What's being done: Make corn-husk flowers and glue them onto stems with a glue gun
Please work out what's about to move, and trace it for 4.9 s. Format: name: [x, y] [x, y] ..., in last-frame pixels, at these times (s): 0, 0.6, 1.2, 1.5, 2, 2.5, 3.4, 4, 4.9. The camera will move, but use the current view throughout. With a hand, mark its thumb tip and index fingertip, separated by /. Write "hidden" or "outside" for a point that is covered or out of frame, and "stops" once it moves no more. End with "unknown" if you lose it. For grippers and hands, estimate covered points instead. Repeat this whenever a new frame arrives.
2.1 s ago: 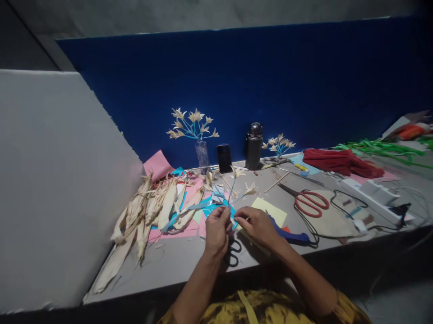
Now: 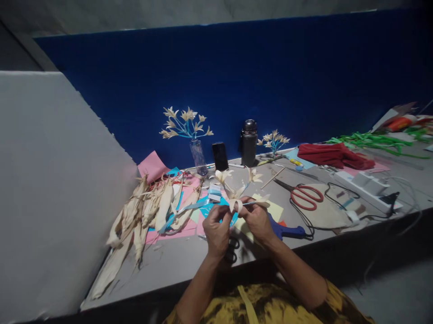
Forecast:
corn-husk flower sprig with blue stems: [236, 193] [224, 190] [235, 198] [228, 190] [227, 190] [223, 191] [235, 212] [254, 225] [233, 186]
left hand: [233, 210]/[230, 211] [227, 206]/[222, 210] [232, 214]/[227, 215] [226, 208]/[222, 210] [227, 207]/[224, 210] [225, 209]/[220, 210] [230, 223]/[228, 227] [240, 231]/[242, 236] [220, 203]/[221, 207]
right hand: [235, 204]/[237, 207] [235, 211]/[232, 209] [236, 209]/[233, 213] [238, 210]/[236, 215] [232, 205]/[229, 206] [231, 211]/[229, 213] unknown

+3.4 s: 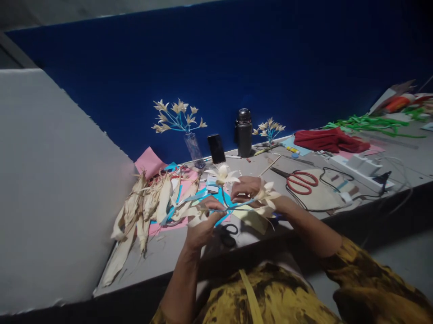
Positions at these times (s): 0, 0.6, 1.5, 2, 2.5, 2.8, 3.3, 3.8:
corn-husk flower sprig with blue stems: [230, 200] [248, 210] [227, 175] [229, 175] [237, 180] [231, 179] [228, 179] [226, 183]
left hand: [225, 210]/[223, 214] [235, 217]/[238, 221] [216, 192]/[217, 197] [218, 194]/[220, 197] [223, 200]/[226, 202] [225, 197]/[225, 200] [226, 200]/[225, 203] [226, 201]/[222, 207]

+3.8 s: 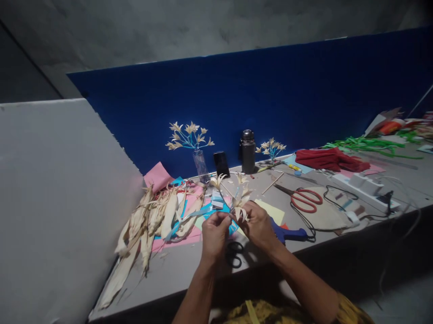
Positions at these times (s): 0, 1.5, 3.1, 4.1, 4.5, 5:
corn-husk flower sprig with blue stems: [233, 198] [243, 198] [253, 217] [235, 198] [234, 197] [238, 198]
left hand: [233, 216]/[229, 222] [239, 218]/[236, 222] [246, 247]/[241, 249] [237, 221]/[237, 226] stops
right hand: [231, 213]/[238, 223] [249, 212]/[250, 215] [244, 223]/[248, 221] [240, 216]/[239, 214] [240, 213]/[240, 216] [242, 211]/[243, 217]

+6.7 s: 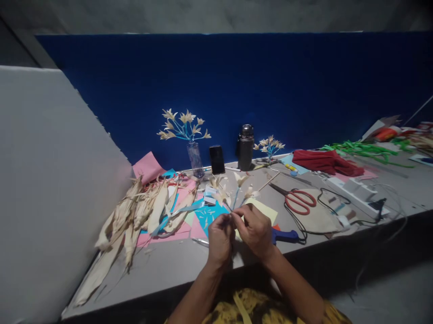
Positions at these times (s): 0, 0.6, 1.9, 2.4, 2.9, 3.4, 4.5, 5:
corn-husk flower sprig with blue stems: [233, 196] [236, 199] [224, 199] [226, 202] [233, 203] [239, 207] [238, 204] [236, 203]
left hand: [236, 218]/[233, 222] [238, 220]/[236, 224] [227, 217]/[224, 222] [229, 223]/[223, 224] [234, 231]/[230, 235] [236, 231]/[233, 234] [229, 223]/[235, 231] [236, 228]/[230, 237]
right hand: [236, 212]/[234, 216] [236, 215]/[236, 219] [234, 232]/[233, 241] [230, 232]/[231, 234] [234, 230]/[238, 229] [235, 227]/[239, 227] [236, 221]/[239, 226] [236, 219]/[238, 223]

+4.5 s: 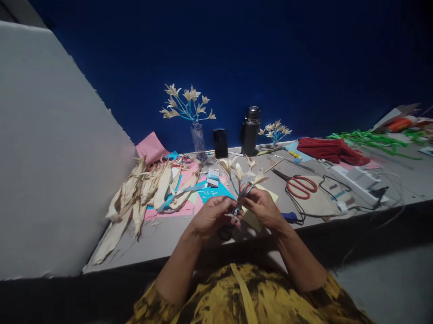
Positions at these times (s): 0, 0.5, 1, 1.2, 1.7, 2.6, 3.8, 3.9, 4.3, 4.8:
corn-husk flower sprig with blue stems: [242, 184] [238, 184] [238, 184] [241, 183] [243, 193] [234, 175] [229, 162] [229, 159] [223, 163] [220, 163]
left hand: [232, 201]/[237, 209] [238, 206]/[232, 214] [242, 212]/[238, 220] [232, 209]/[233, 216] [231, 221]/[236, 229] [230, 210]/[232, 213] [232, 186]/[233, 184] [230, 183]/[231, 175] [221, 174]/[223, 180] [224, 177]/[223, 184]
right hand: [239, 200]/[241, 205] [239, 198]/[240, 202] [236, 201]/[240, 206] [239, 197]/[241, 202] [241, 208]/[244, 212] [239, 193]/[237, 193] [233, 171]/[231, 172] [233, 170]/[230, 172] [226, 174]/[223, 177] [222, 173]/[221, 178]

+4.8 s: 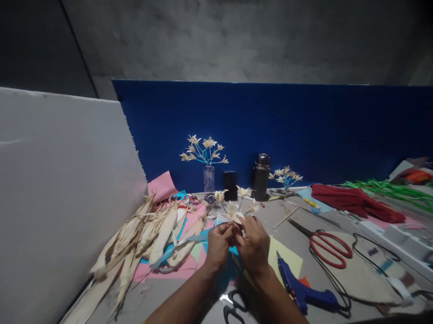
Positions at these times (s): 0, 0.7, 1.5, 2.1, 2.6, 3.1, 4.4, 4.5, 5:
corn-husk flower sprig with blue stems: [235, 208] [227, 207] [228, 209] [234, 212] [228, 213] [230, 215] [280, 188] [291, 179] [274, 186]
left hand: [239, 226]/[237, 235] [235, 222]/[237, 223] [242, 229]/[240, 233] [243, 235]/[240, 238] [240, 237]/[236, 238] [240, 237]/[234, 237] [245, 233]/[242, 240] [243, 231]/[240, 237] [263, 223]/[257, 221]
right hand: [238, 222]/[236, 227] [239, 241]/[233, 242] [241, 236]/[238, 242] [239, 241]/[238, 250] [241, 245]/[240, 258] [238, 244]/[235, 254] [281, 206]/[282, 213] [290, 196]/[290, 203] [281, 204]/[278, 207]

